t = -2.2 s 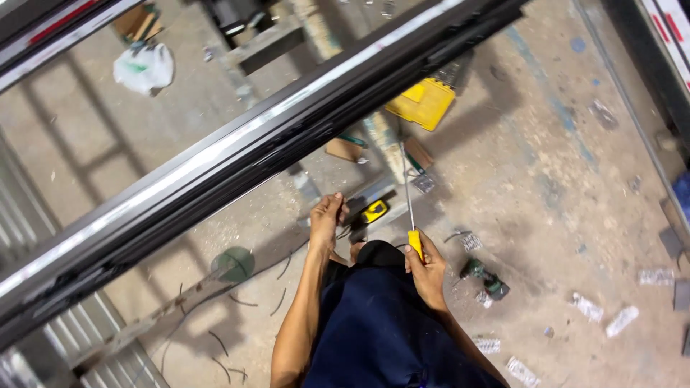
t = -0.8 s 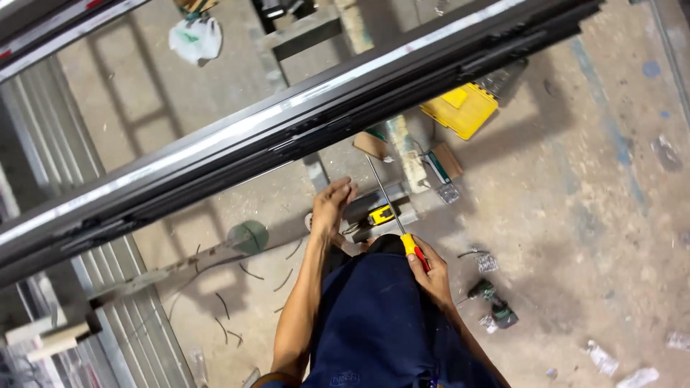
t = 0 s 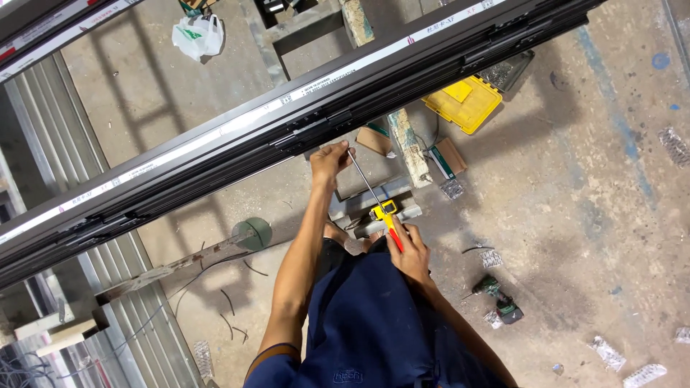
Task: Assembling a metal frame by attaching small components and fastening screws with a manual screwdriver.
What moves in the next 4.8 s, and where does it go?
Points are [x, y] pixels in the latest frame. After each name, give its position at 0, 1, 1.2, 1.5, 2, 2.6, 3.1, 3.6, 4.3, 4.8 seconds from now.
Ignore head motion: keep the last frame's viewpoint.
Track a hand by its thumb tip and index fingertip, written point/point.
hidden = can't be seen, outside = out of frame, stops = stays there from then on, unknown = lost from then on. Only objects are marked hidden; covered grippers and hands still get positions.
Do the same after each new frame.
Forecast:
yellow and red screwdriver: [383, 211] [367, 204] [364, 205] [369, 202] [373, 202] [367, 203] [367, 201] [364, 202] [365, 203] [373, 199]
left hand: [347, 142]/[348, 146] [334, 140]/[334, 134] [335, 139]/[333, 132] [352, 168]/[360, 169] [361, 166]/[365, 172] [359, 162]/[356, 172] [350, 156]/[351, 164] [336, 100]/[304, 73] stops
right hand: [388, 235]/[392, 218] [379, 217]/[370, 211] [372, 217]/[367, 215] [382, 208]/[370, 220] [384, 215]/[370, 219] [375, 219]/[373, 223] [370, 219]/[373, 213] [368, 218]/[367, 207] [364, 221]/[373, 200] [373, 218]/[380, 200]

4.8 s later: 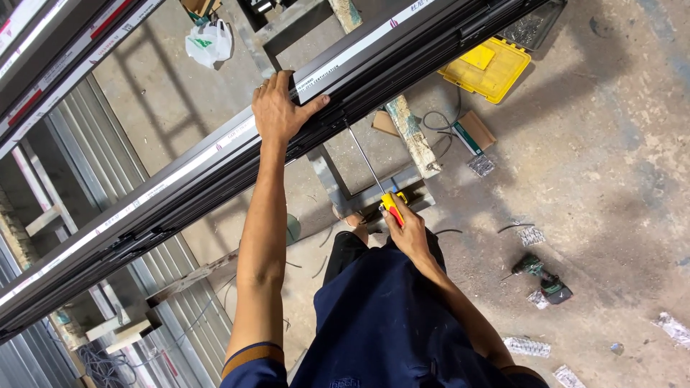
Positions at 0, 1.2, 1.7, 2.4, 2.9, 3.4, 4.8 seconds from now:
left hand: [326, 99]/[291, 78] [327, 97]/[291, 80] [339, 63]/[298, 71] [340, 63]/[302, 81] [340, 64]/[299, 75] [339, 64]/[298, 77] [341, 61]/[309, 84]
right hand: [384, 214]/[391, 193] [395, 202]/[387, 201] [389, 207]/[395, 189] [388, 205]/[397, 187] [390, 209]/[383, 193] [377, 215]/[378, 195] [382, 225]/[395, 202]

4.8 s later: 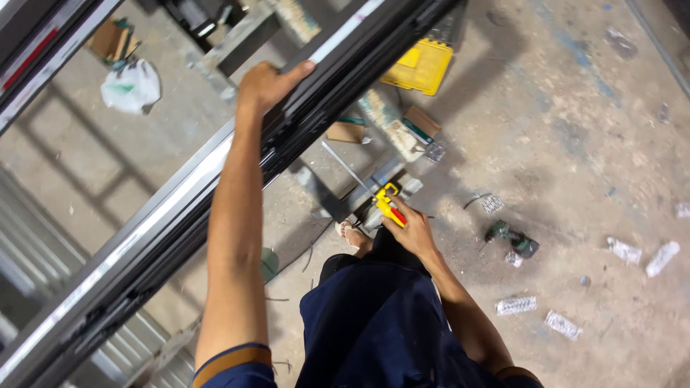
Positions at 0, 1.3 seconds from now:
yellow and red screwdriver: [375, 198] [673, 146]
left hand: [315, 62]/[282, 92] [444, 194]/[428, 194]
right hand: [383, 217]/[389, 192] [671, 152]/[653, 152]

